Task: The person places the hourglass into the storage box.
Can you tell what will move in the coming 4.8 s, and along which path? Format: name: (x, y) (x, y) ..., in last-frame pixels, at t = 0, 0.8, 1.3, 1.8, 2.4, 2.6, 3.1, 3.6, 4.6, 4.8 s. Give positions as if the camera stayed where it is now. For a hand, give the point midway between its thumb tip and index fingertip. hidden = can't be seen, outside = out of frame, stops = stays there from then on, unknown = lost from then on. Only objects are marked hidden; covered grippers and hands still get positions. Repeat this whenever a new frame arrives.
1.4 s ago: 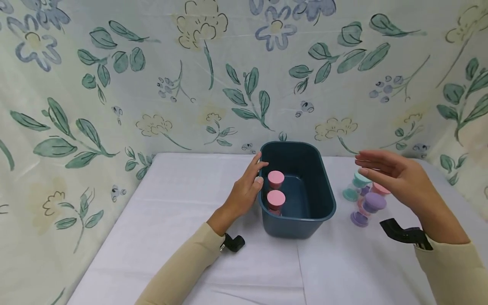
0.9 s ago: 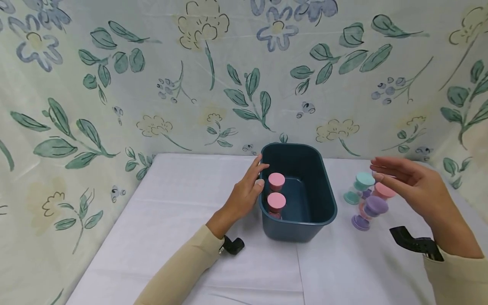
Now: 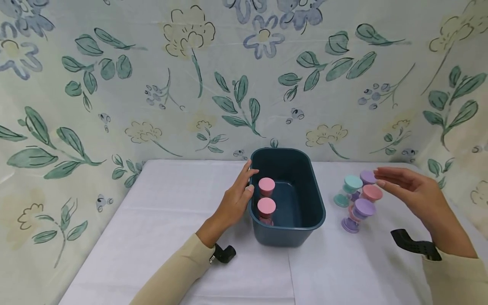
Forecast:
right hand: (384, 177) (388, 185) (386, 188) (384, 189) (382, 193) (382, 194) (381, 195) (378, 195) (381, 194) (383, 193)

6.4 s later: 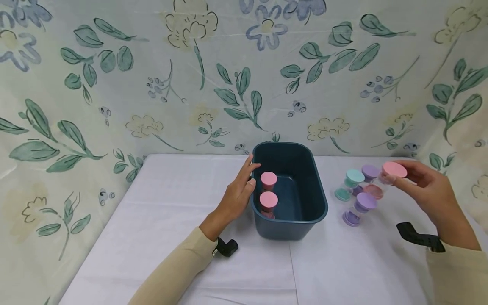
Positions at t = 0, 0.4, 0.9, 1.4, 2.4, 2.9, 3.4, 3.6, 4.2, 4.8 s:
pink hourglass: (384, 180) (384, 176) (384, 171) (372, 169) (344, 157) (328, 153) (316, 150) (310, 150) (293, 154) (288, 158)
right hand: (394, 171) (395, 166) (396, 161) (384, 159) (352, 148) (337, 143) (324, 138) (317, 138) (300, 145) (295, 151)

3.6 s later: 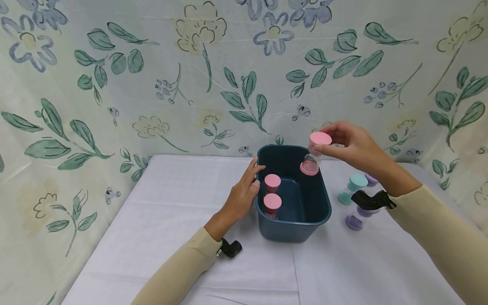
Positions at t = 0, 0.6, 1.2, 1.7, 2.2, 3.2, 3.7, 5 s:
pink hourglass: (315, 153) (298, 157) (292, 161) (289, 163) (284, 165) (279, 167) (278, 170) (273, 170)
right hand: (322, 141) (305, 148) (299, 154) (295, 156) (289, 158) (283, 161) (282, 166) (277, 167)

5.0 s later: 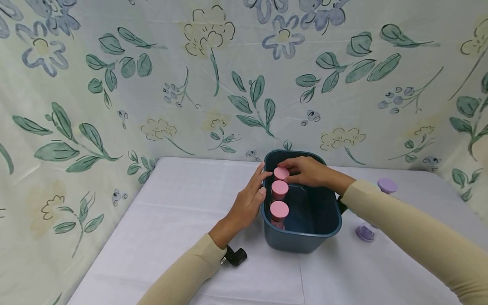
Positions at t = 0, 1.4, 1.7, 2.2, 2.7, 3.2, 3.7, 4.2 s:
right hand: (285, 174) (285, 170) (289, 169) (302, 171) (312, 177) (324, 182) (345, 189) (370, 195)

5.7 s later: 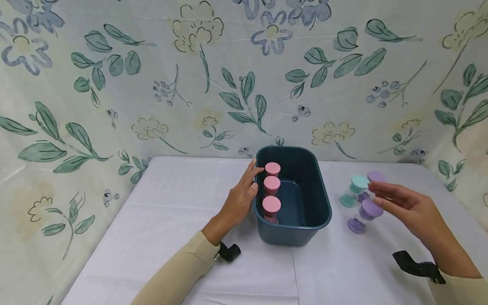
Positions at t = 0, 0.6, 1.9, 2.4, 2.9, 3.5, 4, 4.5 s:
purple hourglass: (364, 216) (364, 216) (365, 214) (364, 215) (364, 216) (361, 214) (361, 208) (360, 205)
right hand: (379, 194) (376, 200) (375, 206) (375, 206) (375, 207) (375, 205) (376, 199) (377, 195)

